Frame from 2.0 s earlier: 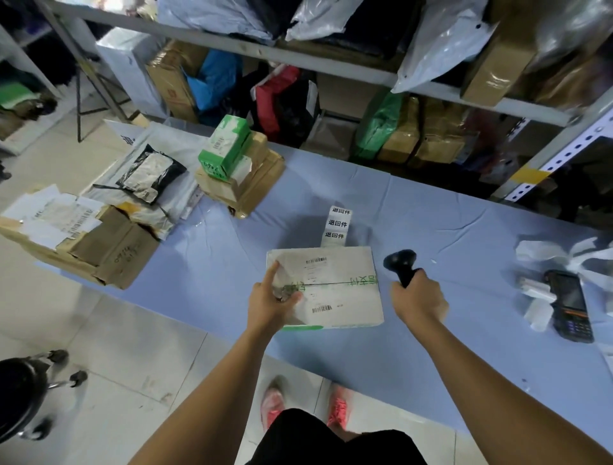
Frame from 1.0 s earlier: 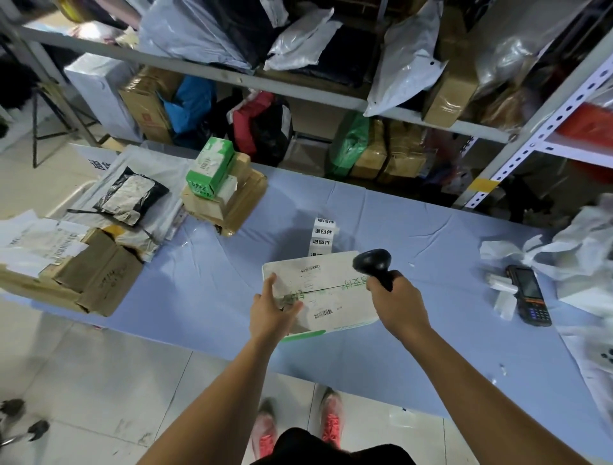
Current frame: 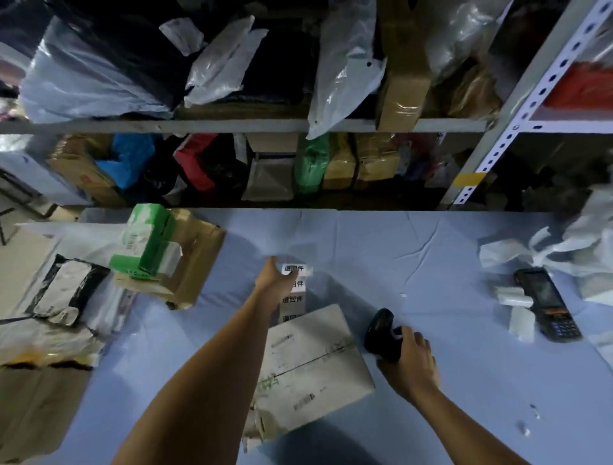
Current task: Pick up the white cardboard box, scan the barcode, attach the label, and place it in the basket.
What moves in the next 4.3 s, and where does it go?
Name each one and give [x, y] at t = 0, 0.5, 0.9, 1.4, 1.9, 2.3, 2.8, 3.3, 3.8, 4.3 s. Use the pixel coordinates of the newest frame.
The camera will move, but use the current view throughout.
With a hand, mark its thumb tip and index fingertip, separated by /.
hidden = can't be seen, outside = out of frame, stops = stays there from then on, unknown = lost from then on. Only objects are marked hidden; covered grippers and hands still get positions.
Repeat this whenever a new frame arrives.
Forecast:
strip of white return labels: [293, 291] [296, 271] [289, 274] [285, 283] [287, 295] [284, 291] [307, 276] [299, 269] stops
white return label: hidden hidden hidden hidden hidden hidden [219, 284] [247, 321] [255, 346] [243, 372]
left hand: [296, 270]/[280, 258] [287, 275]/[293, 244] [270, 278]/[265, 246] [271, 286]/[269, 264] [263, 301]/[271, 296] [265, 310]/[271, 309] [204, 291]/[210, 291] [236, 325]/[236, 319] [248, 378]/[224, 326] [229, 372]/[223, 360]
right hand: [376, 357]/[393, 337] [314, 281]/[320, 270] [291, 290]/[293, 292] [275, 285]/[271, 283] [272, 301]/[264, 304] [273, 310]/[264, 314] [306, 276]/[309, 292] [249, 322]/[255, 319] [259, 351]/[258, 323] [253, 369]/[258, 341]

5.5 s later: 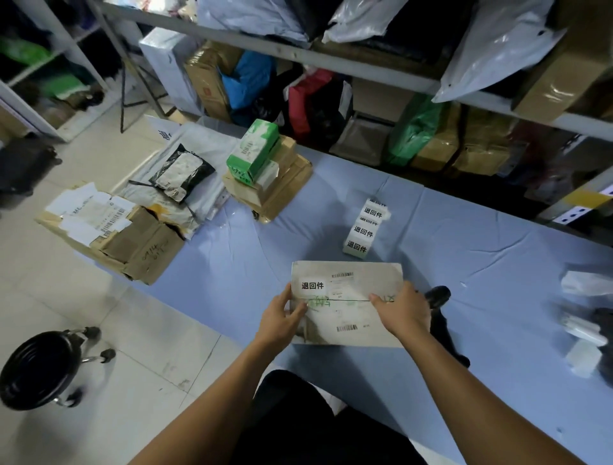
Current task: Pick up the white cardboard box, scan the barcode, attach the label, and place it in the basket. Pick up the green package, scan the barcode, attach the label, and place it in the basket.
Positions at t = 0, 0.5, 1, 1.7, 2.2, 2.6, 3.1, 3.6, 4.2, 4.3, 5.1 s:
white cardboard box with green tape: [347, 302] [239, 280] outside outside [38, 122] [119, 182] [163, 209] stops
white return label: [312, 285] [193, 256] outside outside [35, 114] [112, 176] [156, 202] hidden hidden hidden hidden
left hand: [305, 301]/[300, 283] [182, 283]/[160, 250] outside outside [20, 130]/[26, 110] [101, 186]/[107, 169] [149, 212]/[153, 199] [130, 181]/[138, 165] [42, 75]/[48, 43] [33, 72]/[37, 37] [152, 163]/[164, 140]
right hand: [371, 293]/[400, 289] [282, 259]/[312, 248] outside outside [68, 130]/[87, 127] [134, 189]/[149, 188] [169, 216]/[183, 213] [145, 189]/[158, 183] [51, 79]/[70, 65] [45, 79]/[64, 60] [172, 173]/[206, 159]

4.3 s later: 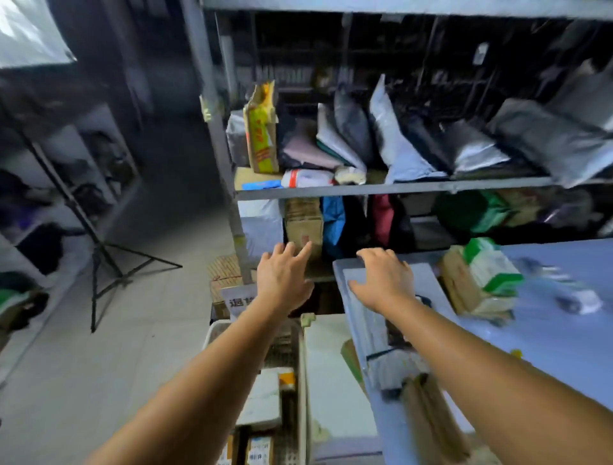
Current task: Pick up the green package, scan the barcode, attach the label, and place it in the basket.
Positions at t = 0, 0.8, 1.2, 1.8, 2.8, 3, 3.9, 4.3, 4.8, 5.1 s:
small green package: [492, 266] [492, 266] [494, 264] [511, 277] outside outside outside outside outside outside
left hand: [312, 276]/[310, 238] [536, 305]/[510, 281] [546, 282]/[501, 275] [567, 288]/[536, 273] outside outside outside outside outside outside
right hand: [348, 276]/[357, 250] [609, 299]/[608, 275] [534, 257]/[523, 241] [536, 252]/[521, 244] outside outside outside outside outside outside

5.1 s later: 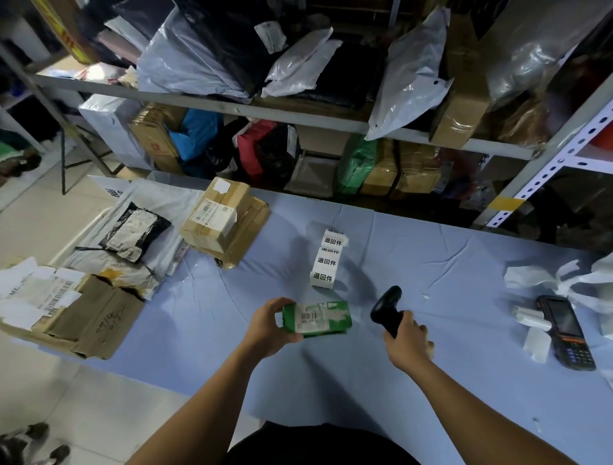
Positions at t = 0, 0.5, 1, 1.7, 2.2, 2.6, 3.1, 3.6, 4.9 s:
black barcode scanner: [391, 314] [386, 307] [386, 302] [387, 292] stops
strip of white return labels: [329, 258] [329, 258] [329, 257] [309, 266] [310, 269] [313, 283] [314, 282] [323, 273] [331, 266]
white return label: hidden hidden hidden hidden hidden hidden hidden [301, 244] [327, 308]
left hand: [299, 336]/[296, 307] [298, 335]/[291, 304] [280, 294]/[280, 287] [299, 249]/[293, 228] [309, 259]/[305, 244] [307, 265]/[308, 260] [299, 257]/[303, 260] [291, 243]/[291, 245] [316, 313]/[317, 316]
right hand: [387, 328]/[399, 319] [379, 316]/[404, 305] [328, 252]/[343, 250] [318, 287]/[316, 275] [312, 252]/[305, 255] [310, 263]/[300, 266] [312, 265]/[305, 267] [324, 237]/[326, 250] [332, 309]/[329, 306]

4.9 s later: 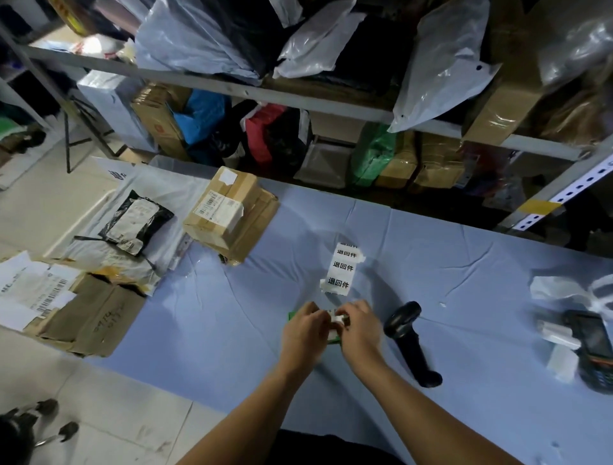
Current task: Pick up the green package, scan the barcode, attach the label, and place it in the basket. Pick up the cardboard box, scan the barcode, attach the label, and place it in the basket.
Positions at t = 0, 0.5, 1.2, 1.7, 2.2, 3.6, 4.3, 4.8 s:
small green package: [328, 328] [324, 328] [16, 341] outside outside [107, 286] [103, 289] [103, 289]
white return label: [338, 318] [332, 327] outside outside outside [113, 291] outside hidden
left hand: [326, 323]/[327, 326] [314, 328]/[299, 324] [2, 337]/outside outside outside [96, 287]/[96, 282] outside outside
right hand: [343, 319]/[340, 316] [348, 321]/[353, 314] [58, 313]/[91, 291] outside outside [113, 290]/[128, 285] outside/[17, 184] outside

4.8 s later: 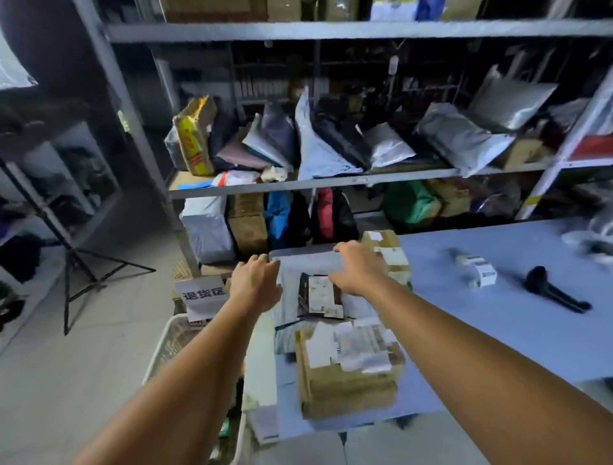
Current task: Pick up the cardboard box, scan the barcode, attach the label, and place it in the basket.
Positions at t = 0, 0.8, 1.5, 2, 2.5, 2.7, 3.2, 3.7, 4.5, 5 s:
black barcode scanner: [553, 290] [553, 290] [553, 290] [553, 290] [553, 290] [552, 284] [574, 268] [595, 272] [588, 262] [548, 280]
small brown cardboard box: [386, 255] [385, 258] [389, 260] [480, 295] [506, 311] [513, 307] [509, 293] [509, 291] [520, 295] [521, 295]
left hand: [281, 280]/[276, 266] [404, 269]/[381, 261] [435, 263]/[394, 250] [510, 315]/[471, 286] [542, 324]/[493, 291] [554, 317]/[496, 291] [550, 306]/[503, 285] [549, 307]/[502, 287] [547, 312]/[496, 287] [496, 264]/[475, 259]
right hand: [329, 271]/[333, 247] [410, 246]/[410, 232] [410, 236]/[414, 228] [519, 278]/[523, 278] [555, 288]/[556, 290] [556, 294]/[559, 283] [571, 274]/[580, 279] [595, 279]/[607, 288] [590, 270]/[593, 273] [554, 285]/[555, 280]

